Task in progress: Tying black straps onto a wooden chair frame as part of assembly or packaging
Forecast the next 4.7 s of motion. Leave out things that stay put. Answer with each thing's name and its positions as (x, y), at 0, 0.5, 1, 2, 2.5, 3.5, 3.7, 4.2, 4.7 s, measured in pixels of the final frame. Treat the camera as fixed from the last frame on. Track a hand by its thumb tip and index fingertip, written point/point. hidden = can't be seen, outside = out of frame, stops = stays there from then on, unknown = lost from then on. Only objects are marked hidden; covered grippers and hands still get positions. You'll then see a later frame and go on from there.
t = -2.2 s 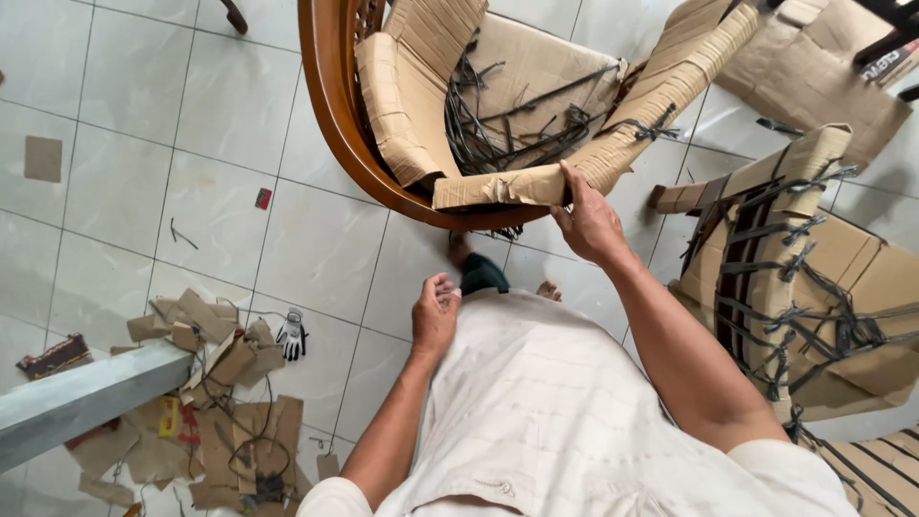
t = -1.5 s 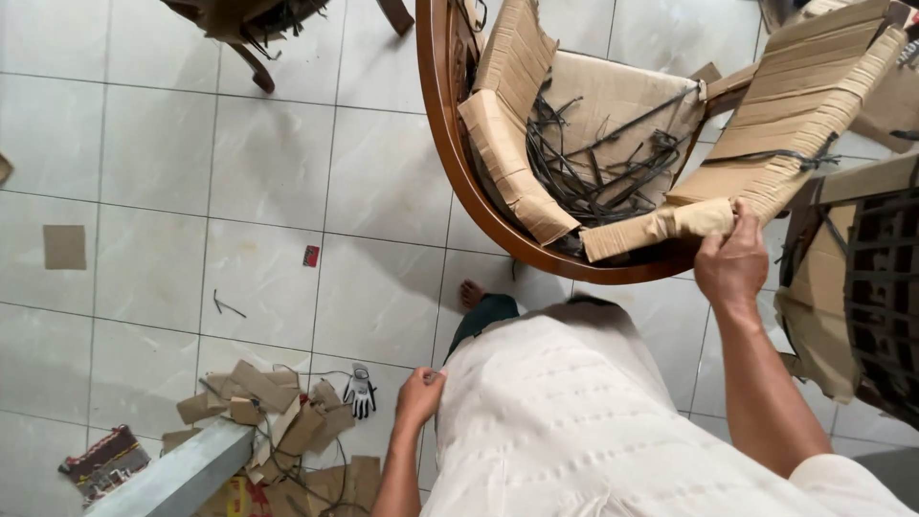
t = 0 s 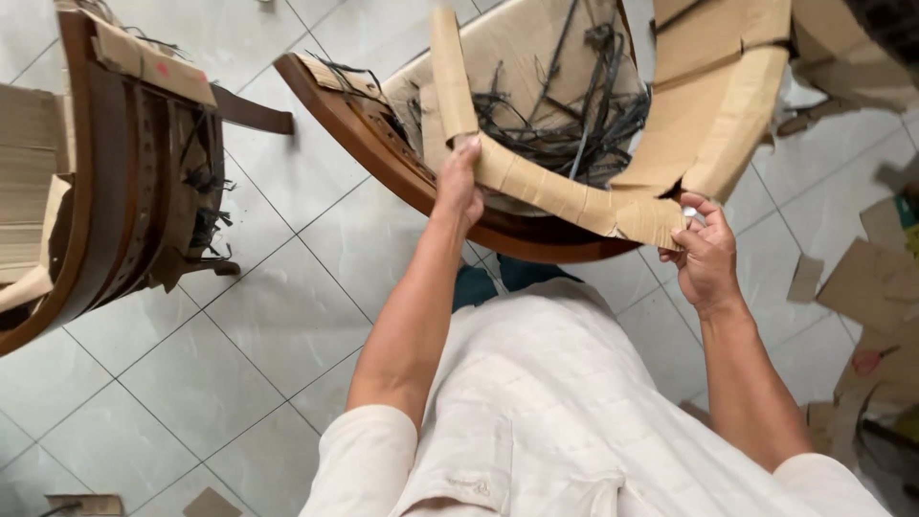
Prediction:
long slit cardboard wrap: (589, 205) (569, 236) (563, 241) (568, 239) (539, 242) (552, 226) (561, 225) (575, 237) (563, 238)
left hand: (474, 139)/(478, 137) (473, 253)/(466, 251) (476, 260)/(473, 259) (474, 264)/(472, 264) (404, 225)/(406, 229) (525, 259)/(504, 230) (539, 271)/(533, 238) (543, 272)/(540, 240) (546, 262)/(539, 236)
right hand: (676, 232)/(686, 201) (663, 241)/(679, 228) (571, 162)/(589, 150) (545, 111)/(552, 37) (395, 135)/(369, 62) (568, 259)/(574, 236) (581, 253)/(577, 236) (569, 192)/(562, 191) (562, 169)/(564, 169)

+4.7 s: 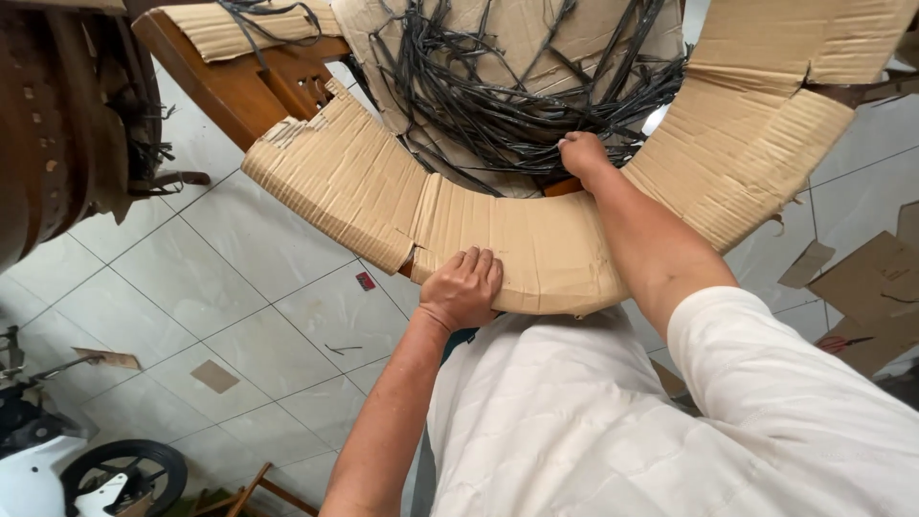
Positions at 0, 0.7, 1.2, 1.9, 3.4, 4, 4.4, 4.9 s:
long slit cardboard wrap: (531, 251) (537, 251) (580, 287) stops
black rubber strap: (589, 132) (630, 83) (526, 294) (546, 335) (542, 347) (508, 273) (523, 205) (522, 201)
left hand: (497, 294)/(495, 262) (520, 324)/(516, 264) (515, 228)/(519, 252) (553, 298)/(566, 281) (531, 234)/(513, 231) (493, 184)/(492, 177) (518, 199)/(498, 199) (536, 213)/(515, 214)
right hand: (562, 139)/(567, 135) (622, 115)/(624, 87) (596, 343)/(613, 323) (598, 357)/(622, 345) (551, 373)/(542, 367) (531, 292)/(515, 298) (509, 244)/(496, 250) (494, 271)/(482, 271)

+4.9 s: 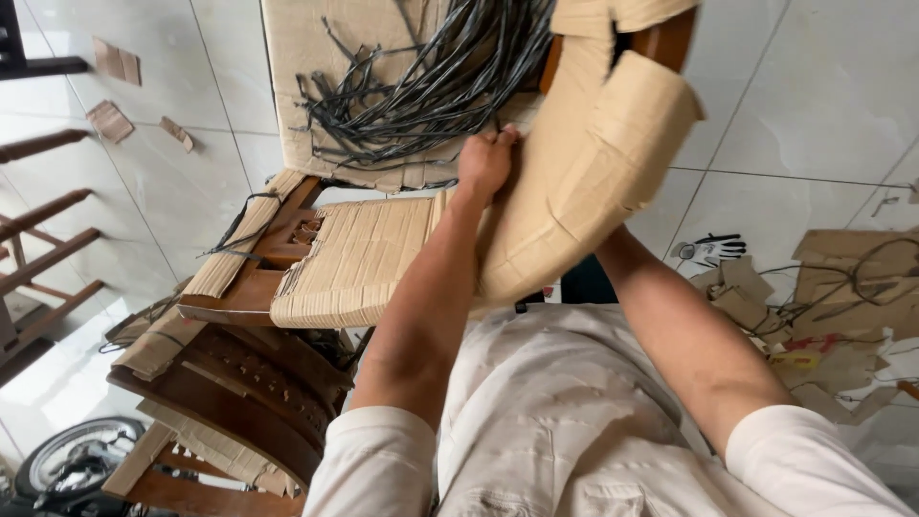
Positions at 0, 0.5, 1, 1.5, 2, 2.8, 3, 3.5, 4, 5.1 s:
black rubber strap: (503, 129) (597, 237) (579, 266) (585, 274) (603, 286) (584, 240) (577, 218) (584, 222) (569, 207) (568, 240)
left hand: (515, 127)/(510, 145) (526, 203)/(531, 203) (576, 255)/(571, 256) (616, 289)/(560, 313) (598, 262)/(569, 275) (583, 235)/(551, 249) (581, 228)/(557, 237) (594, 216)/(560, 229) (587, 173)/(550, 199) (571, 247)/(544, 217)
right hand: (551, 208)/(547, 217) (630, 251)/(622, 261) (600, 296)/(606, 303) (626, 263)/(624, 269) (663, 314)/(662, 333) (603, 279)/(605, 214) (587, 233)/(584, 216) (570, 236)/(582, 236) (577, 238)/(578, 237) (560, 240)/(557, 239)

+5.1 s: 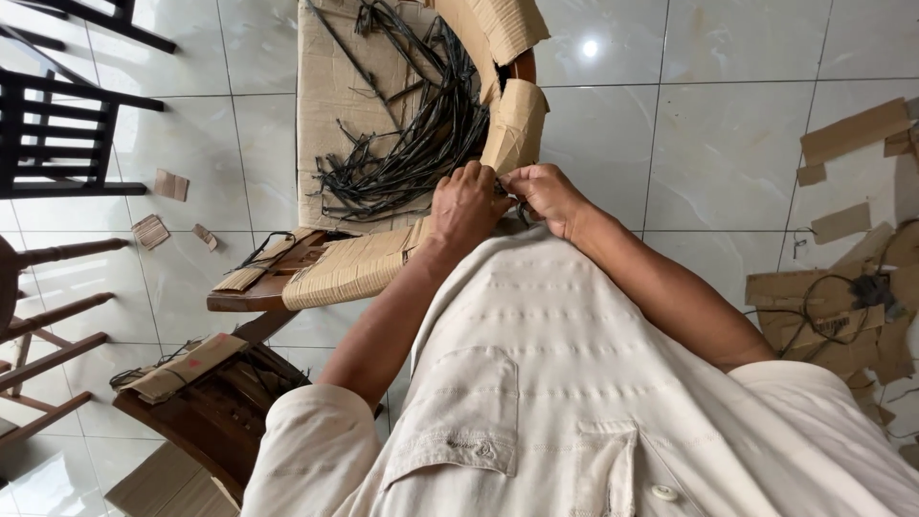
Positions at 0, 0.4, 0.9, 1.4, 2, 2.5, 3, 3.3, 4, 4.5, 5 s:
black rubber strap: (505, 194) (502, 185) (491, 184) (498, 187) (516, 189) (500, 168) (496, 170) (488, 164) (494, 166) stops
left hand: (512, 208)/(489, 185) (497, 191)/(488, 189) (483, 199)/(479, 201) (485, 175)/(493, 180) (503, 193)/(508, 180) (502, 177)/(501, 181) (500, 169)/(496, 175) (493, 169)/(487, 164) (493, 184)/(482, 146) (489, 185)/(482, 146) (488, 182)/(490, 159)
right hand: (496, 183)/(496, 188) (501, 179)/(498, 184) (503, 185)/(500, 186) (515, 189)/(520, 196) (553, 204)/(555, 210) (535, 138)/(526, 120) (509, 168)/(503, 172) (500, 174)/(503, 172) (500, 168)/(500, 164) (500, 180)/(504, 178) (503, 182)/(506, 188)

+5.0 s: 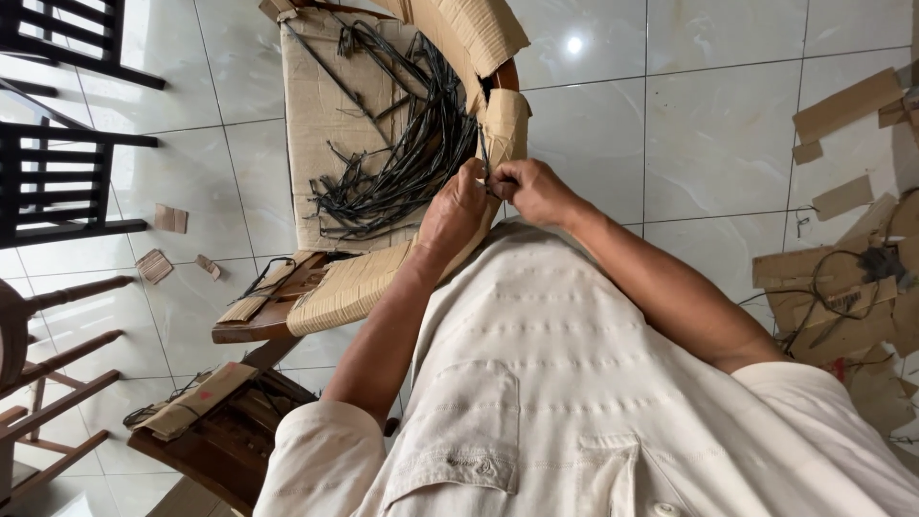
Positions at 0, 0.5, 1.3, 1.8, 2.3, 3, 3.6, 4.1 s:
long slit cardboard wrap: (503, 141) (503, 141) (503, 141) (487, 184) (485, 189) (404, 261) (371, 239) (346, 209)
left hand: (481, 193)/(481, 170) (491, 197)/(483, 188) (474, 205)/(472, 200) (467, 266)/(444, 233) (463, 264)/(445, 245) (341, 290)/(337, 307) (312, 267)/(325, 289) (302, 267)/(311, 288)
right hand: (496, 192)/(499, 198) (494, 186)/(493, 191) (503, 178)/(508, 184) (581, 182)/(581, 194) (610, 226)/(610, 228) (496, 258)/(490, 260) (404, 151)/(411, 158) (408, 136)/(408, 139)

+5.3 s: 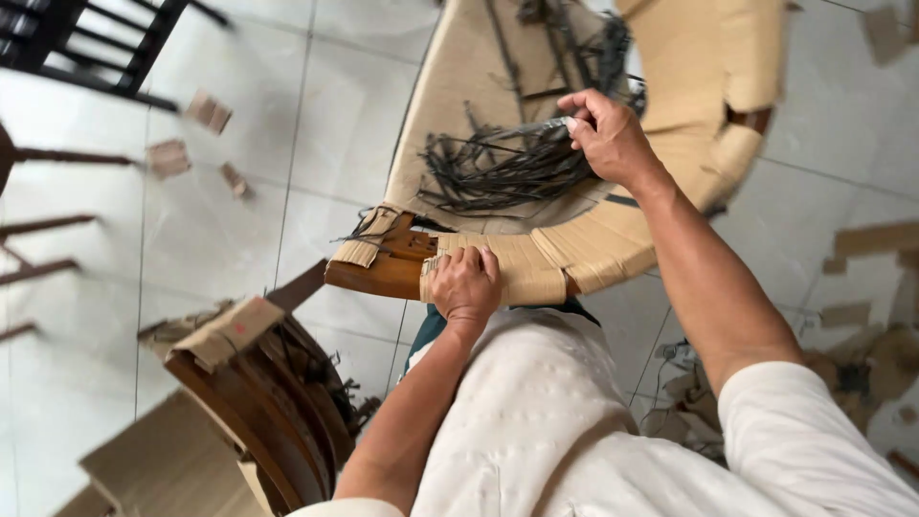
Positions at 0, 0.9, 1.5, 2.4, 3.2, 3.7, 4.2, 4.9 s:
long slit cardboard wrap: (603, 241) (645, 318) (645, 318) (645, 318) (591, 246) (597, 239) stops
black rubber strap: (553, 126) (575, 380) (632, 429) (570, 417) (513, 310) (512, 317) (504, 309) (435, 210)
left hand: (484, 250)/(478, 267) (532, 285)/(539, 303) (576, 331)/(580, 343) (562, 378)/(558, 362) (485, 299)/(496, 278) (464, 229)/(447, 217) (454, 203)/(442, 211) (455, 180)/(452, 183)
right hand: (573, 123)/(561, 105) (617, 414)/(603, 419) (679, 470)/(663, 495) (596, 444)/(582, 442) (530, 297)/(527, 300) (517, 277)/(526, 292) stops

